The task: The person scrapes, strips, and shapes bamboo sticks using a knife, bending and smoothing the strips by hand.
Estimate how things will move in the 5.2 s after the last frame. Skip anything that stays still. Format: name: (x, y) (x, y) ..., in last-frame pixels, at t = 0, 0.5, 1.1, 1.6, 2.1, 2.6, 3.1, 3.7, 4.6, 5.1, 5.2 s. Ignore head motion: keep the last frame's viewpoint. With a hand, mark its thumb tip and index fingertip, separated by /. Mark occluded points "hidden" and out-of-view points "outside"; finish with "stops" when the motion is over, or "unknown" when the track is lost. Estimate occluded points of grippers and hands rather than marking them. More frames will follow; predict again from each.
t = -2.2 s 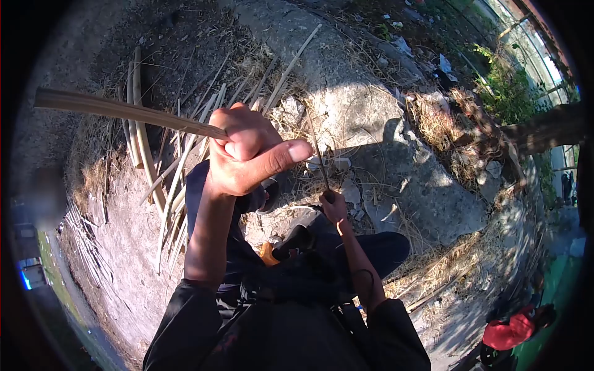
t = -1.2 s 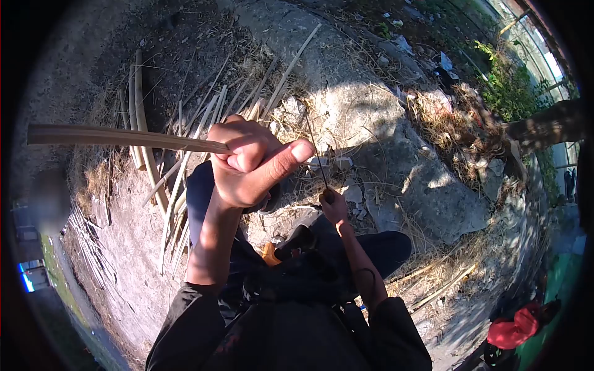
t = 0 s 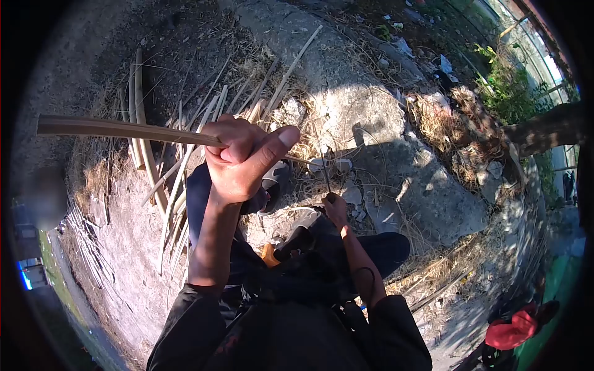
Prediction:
long thin bamboo strip: (213, 141) (198, 126) (196, 142) (146, 256) (287, 101) (297, 119) (301, 116) (368, 40) (406, 32) (437, 134) (436, 131)
long knife with a dark handle: (324, 167) (322, 164) (332, 179) (332, 185) stops
left hand: (290, 139)/(233, 167) (259, 115)/(212, 144) (144, 111)/(182, 112) (37, 227)/(156, 153) (268, 352)/(250, 178) (279, 195)/(270, 176) (266, 188)/(257, 170) (349, 140)/(343, 115) (310, 152)/(311, 146) (276, 139)/(285, 138) (260, 127)/(267, 123)
right hand: (324, 199)/(326, 201) (319, 198)/(321, 201) (325, 215)/(335, 207) (343, 218)/(362, 199) (366, 219)/(366, 216) (357, 222)/(358, 216) (351, 211)/(348, 211) (376, 123)/(359, 121) (454, 94)/(479, 63) (561, 159)/(567, 138) (560, 173)/(562, 157)

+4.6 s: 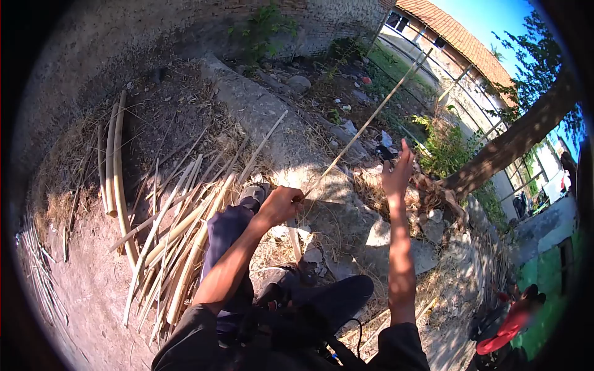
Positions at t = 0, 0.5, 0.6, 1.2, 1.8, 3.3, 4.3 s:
long thin bamboo strip: (363, 128) (381, 186) (380, 184) (381, 147) (387, 162) (303, 153) (300, 153)
left hand: (301, 205)/(301, 201) (278, 196)/(284, 195) (267, 186)/(272, 184) (251, 155)/(243, 136) (272, 165)/(268, 160) (309, 191)/(313, 179) (308, 193)/(315, 169)
right hand: (390, 161)/(404, 140) (475, 178)/(476, 163) (477, 187)/(475, 176) (444, 222)/(443, 231) (366, 213)/(358, 217) (325, 213)/(308, 214) (317, 222)/(315, 214)

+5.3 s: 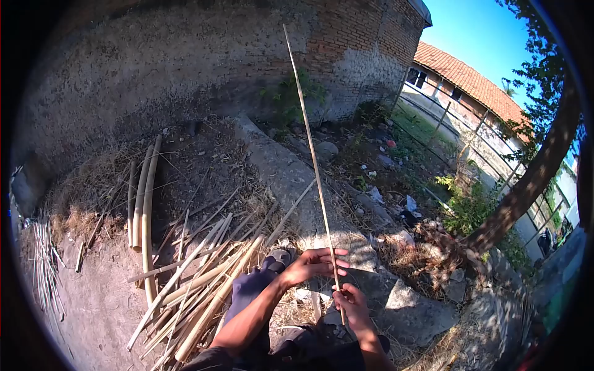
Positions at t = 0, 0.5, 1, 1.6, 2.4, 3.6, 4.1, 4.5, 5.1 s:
long thin bamboo strip: (316, 172) (314, 175) (304, 172) (336, 145) (373, 147) (408, 201) (397, 217) (349, 234) (334, 267)
left hand: (333, 268)/(346, 252) (334, 268)/(346, 256) (337, 268)/(347, 259) (339, 275)/(348, 273) (348, 289)/(357, 286) (343, 273)/(335, 260) (323, 263)/(318, 268) (305, 296)/(305, 300) (308, 310)/(307, 317)
right hand: (336, 293)/(334, 289) (335, 295)/(330, 292) (340, 292)/(331, 293) (336, 295)/(335, 291) (380, 182)/(377, 173) (460, 151)/(455, 145) (427, 206)/(420, 206) (325, 319)/(332, 316) (320, 338)/(328, 332)

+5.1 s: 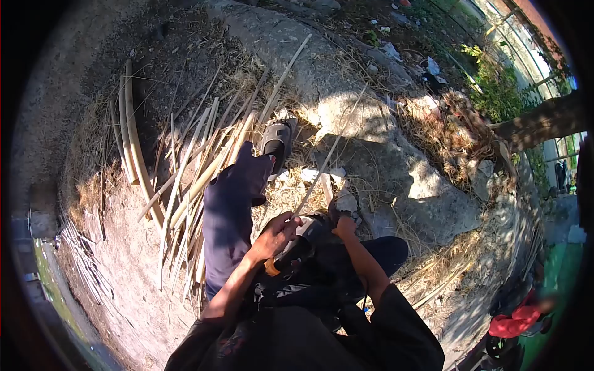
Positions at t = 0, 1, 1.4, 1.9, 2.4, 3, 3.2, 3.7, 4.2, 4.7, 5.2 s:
long thin bamboo strip: (332, 150) (317, 160) (326, 167) (332, 165) (338, 176) (335, 175) (337, 178) (336, 174) (343, 182) (344, 184) (332, 187)
long knife with a dark handle: (329, 195) (361, 198) (338, 178) (311, 190) (321, 183) (297, 191) (323, 172) (308, 175) (301, 195) (313, 179) (313, 170)
left hand: (298, 221)/(299, 228) (292, 223)/(298, 232) (305, 229)/(309, 239) (300, 230)/(299, 241) (304, 244)/(300, 254) (295, 241)/(293, 249) (299, 248)/(295, 257) (296, 244)/(291, 251) (305, 253)/(301, 260) (296, 260)/(291, 270) (282, 266)/(271, 273)
right hand: (332, 232)/(342, 223) (356, 217)/(367, 213) (350, 226)/(358, 220) (334, 227)/(343, 219) (340, 223)/(346, 223) (329, 222)/(334, 220) (339, 211)/(344, 210) (332, 216)/(337, 214) (333, 222)/(337, 218) (340, 213)/(345, 210) (341, 203)/(346, 202)

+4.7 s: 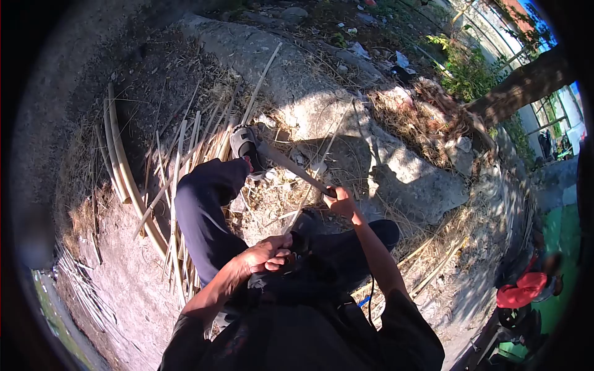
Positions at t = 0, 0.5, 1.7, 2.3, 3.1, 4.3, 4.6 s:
long thin bamboo strip: (322, 162) (311, 165) (293, 177) (320, 150) (315, 155) stops
long knife with a dark handle: (295, 169) (294, 161) (309, 154) (282, 178) (275, 187) (273, 184) (297, 164)
left hand: (288, 239)/(284, 250) (275, 245)/(266, 253) (250, 250)/(249, 261) (299, 206)/(302, 216) (298, 215)/(299, 214) (291, 212)/(291, 219) (291, 215)/(292, 223)
right hand: (325, 199)/(329, 195) (324, 190)/(330, 189) (329, 193)/(336, 195) (313, 212)/(318, 209) (307, 215)/(310, 211) (306, 215)/(309, 210) (316, 199)/(319, 198)

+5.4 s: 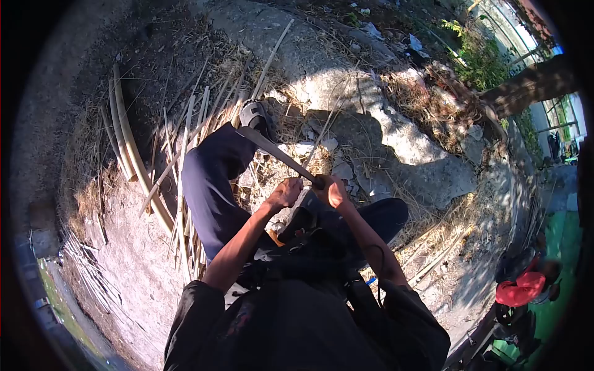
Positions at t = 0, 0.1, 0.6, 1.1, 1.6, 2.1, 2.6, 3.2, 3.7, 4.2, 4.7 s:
long thin bamboo strip: (325, 128) (327, 130) (332, 126) (335, 124) (329, 133) (334, 133) (343, 129) (337, 132) (335, 137) (335, 134) (339, 138)
long knife with a dark handle: (279, 155) (291, 145) (290, 146) (285, 157) (295, 150) (339, 123) (344, 124) (296, 155) (308, 143) (313, 127) (303, 143)
left hand: (302, 183)/(299, 191) (304, 187)/(303, 194) (303, 184)/(300, 194) (308, 191)/(308, 198) (297, 201)/(300, 208) (302, 207)/(307, 217) (307, 190)/(305, 195) (310, 188)/(311, 197) (304, 198)/(301, 204) (297, 199)/(295, 202) (292, 213)/(293, 213)
right hand: (314, 185)/(317, 181) (320, 178)/(323, 177) (318, 182)/(319, 180) (322, 186)/(325, 182) (325, 183)/(329, 179) (327, 159)/(330, 161) (327, 160)/(327, 160) (322, 187)/(327, 188) (330, 177)/(335, 178) (334, 166)/(338, 167) (335, 173)/(338, 170)

